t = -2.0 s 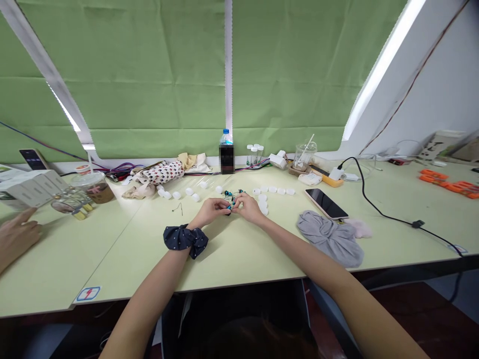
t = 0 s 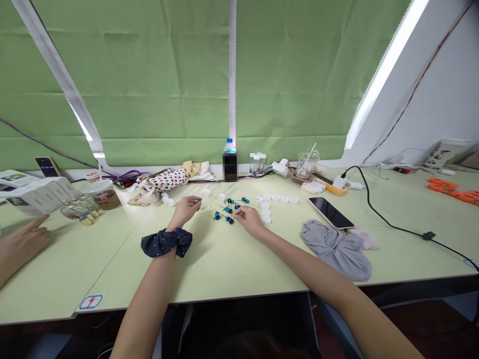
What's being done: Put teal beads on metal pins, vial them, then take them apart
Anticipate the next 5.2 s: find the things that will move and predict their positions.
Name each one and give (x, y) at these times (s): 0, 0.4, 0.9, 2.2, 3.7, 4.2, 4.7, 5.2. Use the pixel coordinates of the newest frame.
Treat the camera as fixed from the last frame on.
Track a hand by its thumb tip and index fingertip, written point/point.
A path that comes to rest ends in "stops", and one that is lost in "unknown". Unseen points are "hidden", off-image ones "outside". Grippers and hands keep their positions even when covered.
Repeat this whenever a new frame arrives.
teal bead: (200, 201) (196, 207) (192, 215) stops
teal bead: (229, 219) (229, 218) (231, 212) (233, 206) (229, 209) (231, 210) (233, 212) (230, 211)
left hand: (205, 205)/(204, 202) (194, 215)/(195, 212) (224, 211)/(220, 206) (230, 207)/(231, 203) (233, 214)/(235, 208) (233, 212)/(235, 216) (235, 217)/(238, 212) (233, 216)/(234, 215)
right hand: (234, 217)/(234, 218) (230, 222)/(229, 221) (236, 214)/(234, 214) (236, 205)/(237, 209) (233, 213)/(231, 215) (236, 212)/(234, 216) (236, 215)/(239, 216) (236, 215)/(233, 218)

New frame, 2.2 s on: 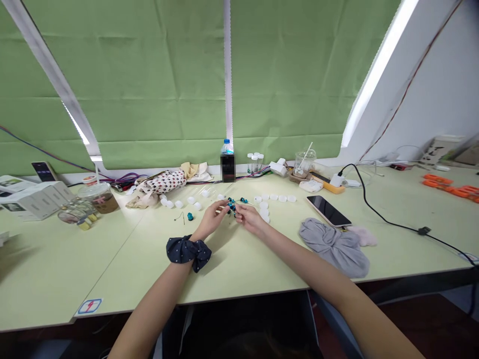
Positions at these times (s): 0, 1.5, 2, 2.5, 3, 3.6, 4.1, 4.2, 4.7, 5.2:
teal bead: (231, 206) (227, 210) (229, 210) (232, 212) (228, 212) (232, 213) (231, 214) (228, 213) (223, 212) (222, 213)
left hand: (229, 207)/(229, 204) (232, 214)/(234, 208) (231, 213)/(233, 217) (234, 217)/(237, 212) (231, 216)/(233, 215) (234, 218)/(237, 215) (233, 219)/(235, 211) (233, 219)/(234, 211) (226, 217)/(228, 205) (227, 215)/(226, 212)
right hand: (234, 206)/(235, 209) (232, 213)/(230, 215) (235, 212)/(233, 217) (235, 215)/(238, 217) (235, 215)/(232, 218) (236, 217)/(237, 216) (235, 218)/(236, 218) (235, 218)/(237, 218) (236, 218)/(233, 218) (237, 215)/(237, 210)

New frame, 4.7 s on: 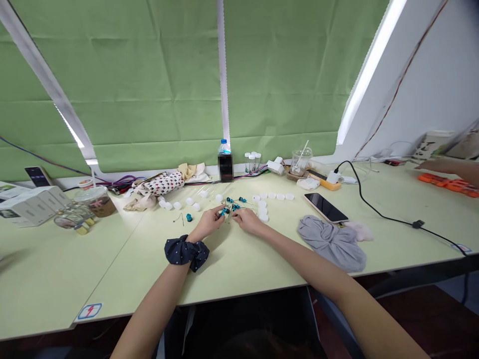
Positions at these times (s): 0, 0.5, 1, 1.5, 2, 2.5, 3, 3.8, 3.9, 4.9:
teal bead: hidden hidden (234, 210) (235, 211) (234, 211) (229, 207) (225, 208) (226, 208) (226, 208) (230, 212)
left hand: (224, 217)/(226, 205) (225, 215)/(225, 212) (218, 205)/(218, 209) (216, 208)/(215, 211) (231, 212)/(231, 214) (231, 210)/(232, 204) (231, 212)/(225, 209) (231, 212)/(225, 209) (231, 212)/(226, 209) (233, 215)/(230, 212)
right hand: (235, 218)/(231, 218) (236, 214)/(236, 210) (235, 214)/(233, 208) (235, 215)/(235, 209) (235, 216)/(236, 210) (230, 212)/(232, 206) (231, 208)/(234, 210) (231, 211)/(231, 214) (232, 211)/(232, 214) (231, 215)/(235, 216)

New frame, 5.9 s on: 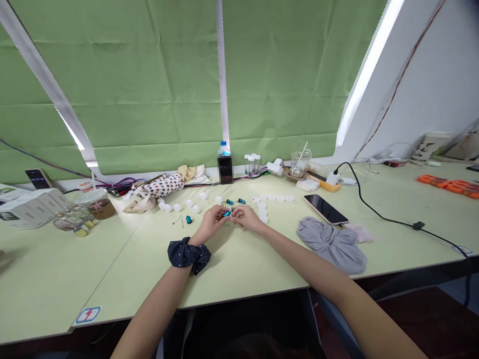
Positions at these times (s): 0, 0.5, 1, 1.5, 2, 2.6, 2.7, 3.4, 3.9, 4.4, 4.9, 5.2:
teal bead: (228, 213) (226, 215) (219, 213) (212, 216) hidden hidden hidden hidden hidden hidden hidden hidden
left hand: (230, 216)/(230, 212) (229, 217)/(233, 212) (221, 215)/(225, 208) (214, 218)/(215, 212) (217, 213)/(216, 215) (222, 208)/(225, 205) (222, 208)/(225, 204) (223, 210)/(225, 205) (224, 212)/(227, 207) stops
right hand: (229, 219)/(232, 218) (230, 222)/(230, 219) (234, 221)/(233, 220) (227, 217)/(227, 213) (229, 216)/(229, 217) (223, 209)/(220, 208) (223, 209)/(221, 209) (225, 209)/(224, 213) (225, 211)/(224, 213) (229, 210)/(229, 214) (229, 214)/(232, 215) (228, 215)/(229, 215)

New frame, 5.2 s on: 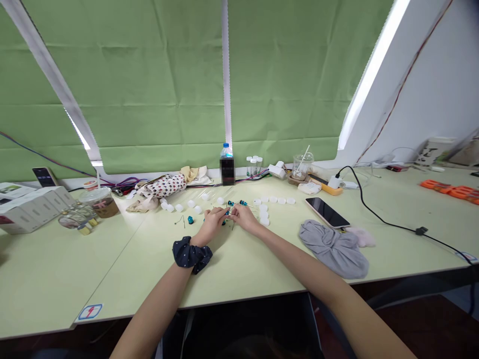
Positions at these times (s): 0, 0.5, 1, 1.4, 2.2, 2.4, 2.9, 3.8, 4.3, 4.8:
teal bead: (228, 212) (228, 212) (227, 212) (228, 213) (223, 211) (216, 209) (219, 219) hidden hidden hidden
teal bead: hidden hidden hidden hidden hidden hidden (237, 208) (236, 205) (222, 206) (222, 206)
left hand: (227, 216)/(231, 209) (228, 216)/(232, 210) (226, 215)/(230, 210) (228, 217)/(233, 212) (223, 214)/(226, 208) (218, 211)/(220, 207) (217, 210)/(219, 213) (220, 209)/(223, 202) (225, 210)/(223, 205) (224, 210)/(220, 207)
right hand: (229, 216)/(230, 216) (231, 216)/(233, 216) (231, 215)/(229, 218) (231, 217)/(233, 218) (232, 214)/(226, 213) (235, 216)/(228, 215) (241, 207)/(238, 209) (238, 208)/(237, 207) (234, 209)/(226, 206) (229, 209)/(223, 210)

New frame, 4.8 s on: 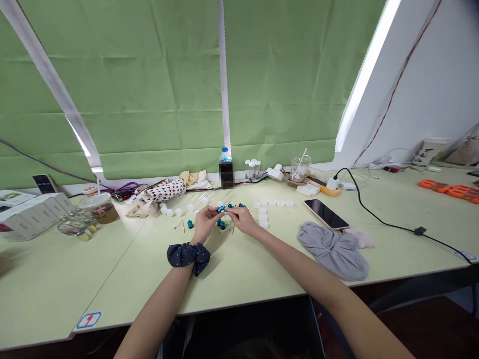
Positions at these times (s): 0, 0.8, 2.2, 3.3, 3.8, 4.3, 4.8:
right hand: (228, 213)/(223, 213) (228, 215)/(232, 216) (231, 214)/(231, 214) (228, 217)/(228, 219) (226, 219)/(231, 218) (229, 217)/(228, 217) (237, 218)/(235, 218)

